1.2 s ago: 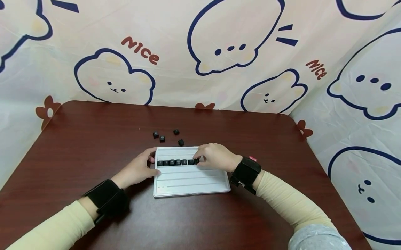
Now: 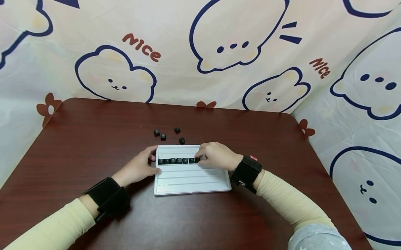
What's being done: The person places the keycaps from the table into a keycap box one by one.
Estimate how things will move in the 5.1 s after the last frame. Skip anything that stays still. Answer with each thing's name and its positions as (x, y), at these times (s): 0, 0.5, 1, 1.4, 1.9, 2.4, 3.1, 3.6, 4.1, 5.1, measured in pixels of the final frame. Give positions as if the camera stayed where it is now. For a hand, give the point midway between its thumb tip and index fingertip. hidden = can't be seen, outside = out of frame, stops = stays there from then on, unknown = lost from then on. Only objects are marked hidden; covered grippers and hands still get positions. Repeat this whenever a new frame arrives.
right hand: (203, 162) (203, 161) (203, 161) (203, 161) (203, 161) (202, 149) (192, 135) (184, 130) (182, 131) (184, 134)

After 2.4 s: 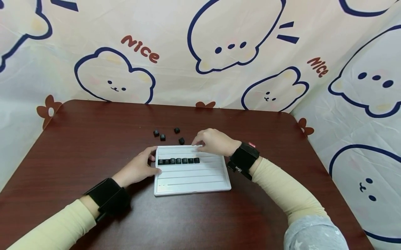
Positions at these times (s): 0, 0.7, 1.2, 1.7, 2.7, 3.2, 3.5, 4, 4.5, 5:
black keycap: (177, 131) (177, 131) (176, 130) (175, 131) (177, 133) (183, 139) (187, 144) (195, 151) (201, 155) (202, 157)
right hand: (201, 149) (191, 135) (183, 131) (181, 131) (183, 135) (189, 142) (193, 147) (200, 154) (206, 158) (208, 160)

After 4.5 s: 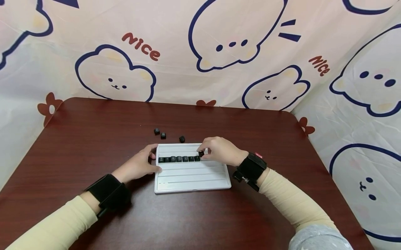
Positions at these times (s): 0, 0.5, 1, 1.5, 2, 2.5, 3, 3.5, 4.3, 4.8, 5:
right hand: (206, 156) (208, 159) (208, 160) (207, 160) (208, 160) (208, 160) (208, 161) (209, 160) (202, 146) (181, 138) (175, 136)

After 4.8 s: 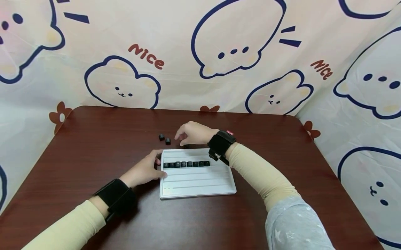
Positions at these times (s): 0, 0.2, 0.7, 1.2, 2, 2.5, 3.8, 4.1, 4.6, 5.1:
black keycap: (168, 142) (168, 142) (166, 141) (167, 141) (172, 141) (179, 144) (208, 158) (212, 160) stops
right hand: (185, 143) (179, 141) (172, 141) (173, 142) (178, 143) (185, 147) (214, 160) (217, 164) stops

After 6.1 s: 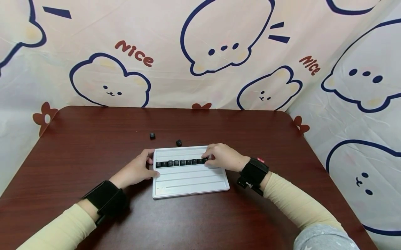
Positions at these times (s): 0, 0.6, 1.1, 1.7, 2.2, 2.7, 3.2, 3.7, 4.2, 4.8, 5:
black keycap: (179, 143) (179, 143) (179, 143) (179, 143) (179, 143) (178, 143) (178, 143) (181, 142) (185, 142) (196, 145) (200, 147)
right hand: (210, 162) (211, 162) (211, 153) (190, 144) (186, 144) (184, 144) (184, 144) (187, 144) (192, 144) (202, 147) (207, 149)

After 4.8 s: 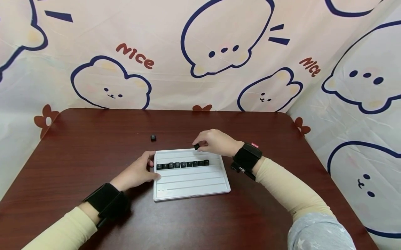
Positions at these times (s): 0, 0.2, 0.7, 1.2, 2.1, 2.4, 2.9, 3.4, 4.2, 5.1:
black keycap: (197, 147) (201, 149) (209, 154) (214, 161) (211, 162) stops
right hand: (203, 148) (207, 150) (215, 156) (219, 162) (217, 164) (217, 165) (215, 165) (215, 164) (215, 164) (218, 157)

